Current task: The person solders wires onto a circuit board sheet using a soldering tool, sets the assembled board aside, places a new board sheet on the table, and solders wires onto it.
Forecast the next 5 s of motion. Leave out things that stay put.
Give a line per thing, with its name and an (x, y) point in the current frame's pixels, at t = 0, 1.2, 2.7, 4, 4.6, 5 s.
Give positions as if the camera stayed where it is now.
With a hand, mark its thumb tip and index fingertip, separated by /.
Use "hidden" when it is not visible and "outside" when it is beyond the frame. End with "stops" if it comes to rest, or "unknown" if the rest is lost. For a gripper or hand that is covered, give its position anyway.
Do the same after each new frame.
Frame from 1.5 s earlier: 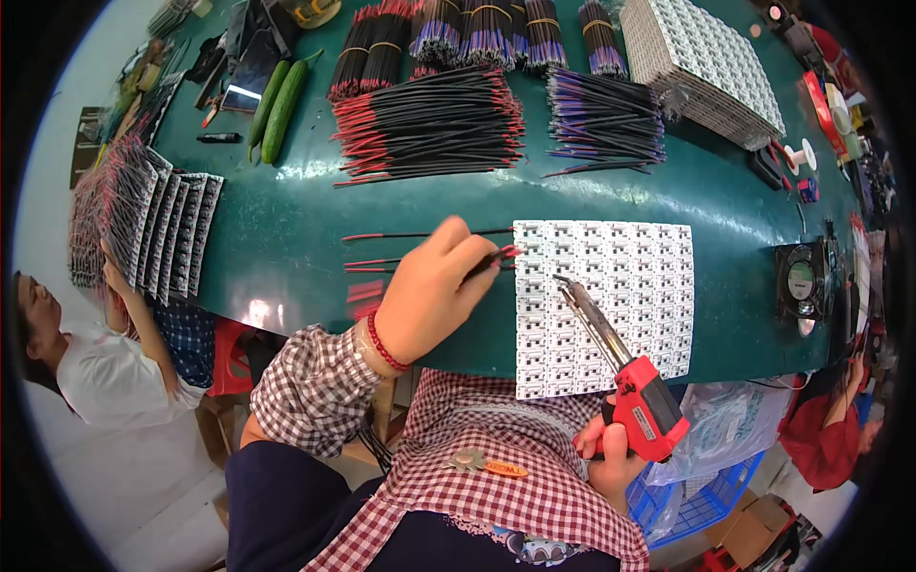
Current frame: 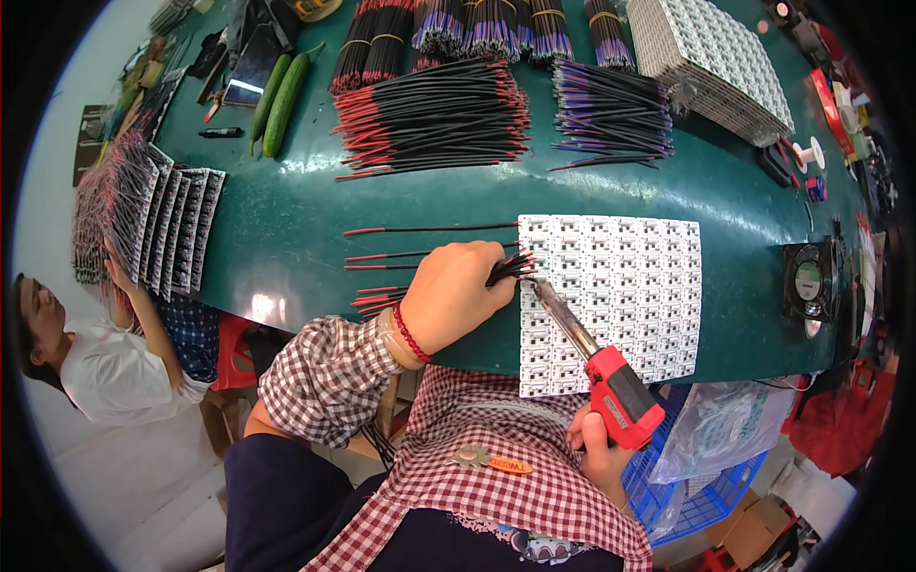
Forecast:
red soldering gun: (613, 380) (636, 400) (612, 397) (618, 401) (623, 403) (639, 412)
handful of red-tipped black wires: (449, 285) (441, 273) (446, 300) (449, 298) (448, 298) (436, 298)
left hand: (508, 282)/(489, 269) (501, 279)/(492, 263) (505, 298)/(486, 288) (508, 299)/(495, 284) (510, 302)/(506, 278) (491, 284)/(486, 261)
right hand: (586, 418)/(581, 411) (611, 433)/(612, 404) (583, 433)/(588, 409) (591, 437)/(596, 410) (596, 438)/(602, 409) (615, 443)/(616, 412)

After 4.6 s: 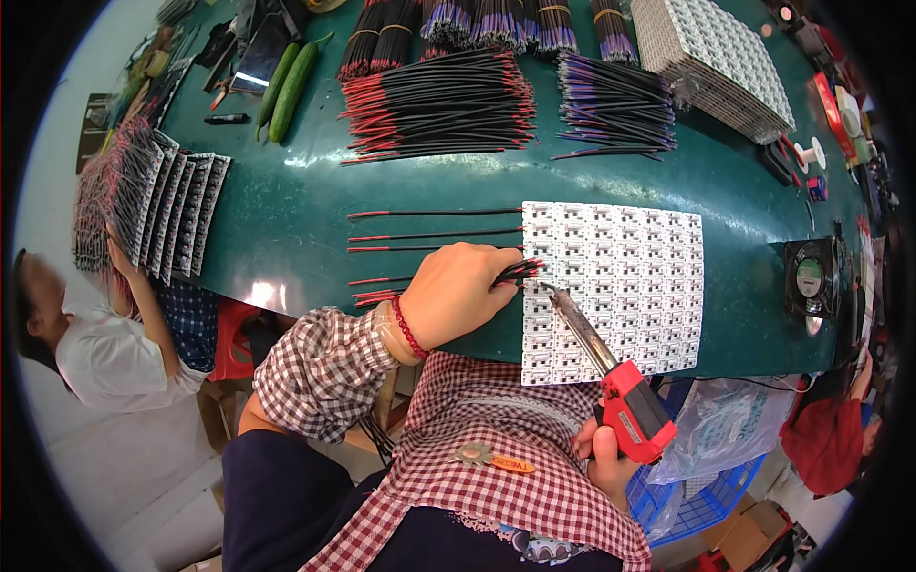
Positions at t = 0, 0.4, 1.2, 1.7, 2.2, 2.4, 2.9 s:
red soldering gun: (625, 395) (642, 404) (613, 402) (620, 408) (618, 410) (629, 411) (676, 358)
handful of red-tipped black wires: (451, 285) (439, 282) (448, 300) (448, 298) (449, 298) (450, 297) (430, 280)
white circuit board sheet: (614, 290) (614, 290) (614, 290) (614, 290) (614, 290) (614, 290) (602, 272)
left hand: (513, 289)/(510, 265) (494, 269)/(490, 246) (505, 303)/(490, 288) (504, 301)/(496, 287) (507, 301)/(505, 286) (509, 300)/(505, 286) (493, 276)/(481, 264)
right hand: (599, 430)/(604, 401) (618, 435)/(619, 405) (581, 438)/(586, 416) (588, 443)/(594, 419) (588, 443)/(581, 443) (600, 443)/(604, 415) (658, 382)/(650, 358)

